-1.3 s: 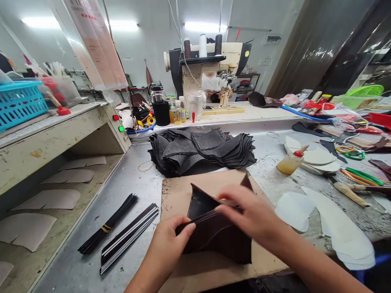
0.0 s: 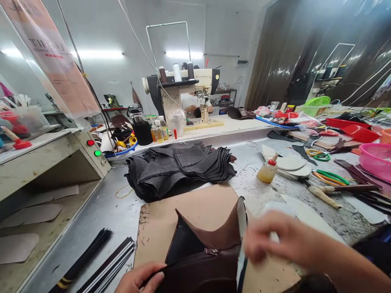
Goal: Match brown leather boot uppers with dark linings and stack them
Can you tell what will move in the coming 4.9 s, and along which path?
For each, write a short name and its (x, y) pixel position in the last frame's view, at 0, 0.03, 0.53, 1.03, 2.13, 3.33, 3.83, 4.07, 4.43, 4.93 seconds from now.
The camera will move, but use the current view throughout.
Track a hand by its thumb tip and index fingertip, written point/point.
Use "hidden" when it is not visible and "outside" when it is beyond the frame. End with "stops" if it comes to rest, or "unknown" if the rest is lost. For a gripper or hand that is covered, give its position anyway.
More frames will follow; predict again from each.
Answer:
brown leather boot upper: hidden hidden hidden (224, 235) outside (203, 273) (205, 250) (202, 248) (199, 245) (207, 236)
dark fabric boot lining: (183, 163) (183, 163) (177, 160) (195, 195) outside outside outside (277, 288) (234, 279) (190, 270)
right hand: (232, 237)/(238, 257) (221, 208)/(224, 222) (183, 155)/(186, 157) (192, 180)/(181, 181) outside (295, 271)/(275, 264) (235, 253)/(228, 241) (212, 184)/(212, 183) (199, 194)/(199, 197) outside/(184, 279)

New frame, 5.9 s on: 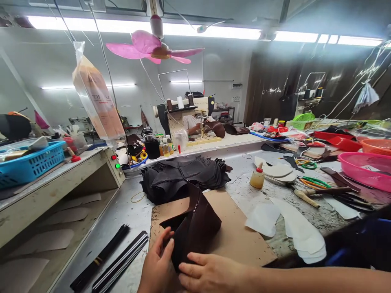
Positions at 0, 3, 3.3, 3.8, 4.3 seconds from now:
brown leather boot upper: (195, 224) (188, 241) (177, 236) (183, 234) (225, 226)
left hand: (173, 238)/(171, 227) (171, 245)/(176, 245) (185, 206)/(174, 220) (194, 202)/(185, 209) (226, 216)/(221, 219)
right hand: outside/(189, 291) (202, 243)/(189, 234) (207, 264)/(195, 238) unknown

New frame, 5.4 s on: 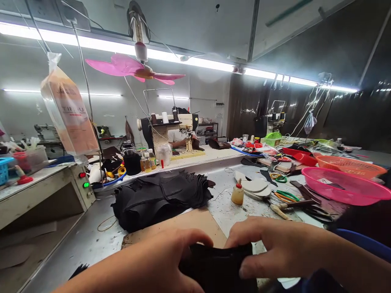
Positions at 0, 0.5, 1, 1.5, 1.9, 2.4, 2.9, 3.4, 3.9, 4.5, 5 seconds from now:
brown leather boot upper: (219, 270) (216, 277) (204, 288) outside (199, 289) (203, 283) (194, 285) (196, 278) (196, 262) (192, 251) (183, 231)
dark fabric boot lining: hidden (220, 232) (208, 227) (216, 274) (209, 243) (207, 233) (190, 237) (191, 223) hidden hidden hidden
left hand: outside/(211, 259) (198, 292)/(207, 289) outside/(192, 283) outside outside/(191, 277) (177, 281)/(187, 277) (182, 265)/(189, 235) (186, 274)/(180, 262) (195, 266)/(201, 247) (165, 227)/(170, 225) unknown
right hand: (240, 279)/(226, 265) (224, 282)/(216, 285) (209, 285)/(209, 287) outside outside (191, 286)/(197, 288) (186, 280)/(197, 276) (188, 265)/(190, 268) (189, 233)/(193, 236) (209, 255)/(214, 255) (198, 220)/(199, 219)

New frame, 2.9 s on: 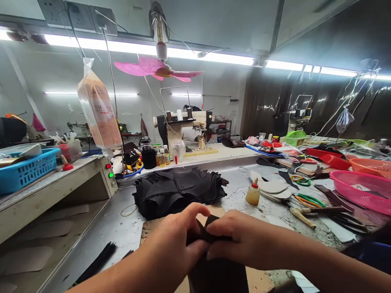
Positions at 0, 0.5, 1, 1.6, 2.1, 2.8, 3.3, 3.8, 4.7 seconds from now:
brown leather boot upper: (217, 265) (219, 258) (219, 246) (212, 237) (205, 218) (214, 228) (197, 242) (201, 239) (206, 245)
dark fabric boot lining: (211, 224) (213, 211) hidden hidden hidden hidden (207, 263) (210, 253) (215, 265)
left hand: (205, 247)/(210, 222) (210, 253)/(203, 244) (219, 247)/(222, 235) (188, 212)/(190, 212) unknown
right hand: (210, 259)/(220, 258) (211, 247)/(212, 250) (212, 219)/(213, 223) (230, 242)/(234, 244) (218, 210)/(218, 209) (208, 197)/(215, 197) (209, 264)/(204, 243) (236, 254)/(222, 242) (223, 264)/(220, 270)

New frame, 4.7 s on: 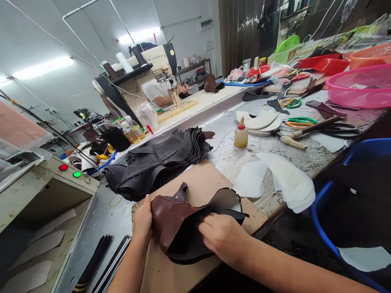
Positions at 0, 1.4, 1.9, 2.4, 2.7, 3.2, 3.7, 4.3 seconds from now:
brown leather boot upper: (186, 220) (192, 237) (196, 227) (195, 220) (199, 226) (195, 210) (198, 185) (194, 191)
dark fabric boot lining: (199, 236) (216, 254) (217, 254) (212, 245) (216, 248) (198, 231) (194, 207) (195, 201)

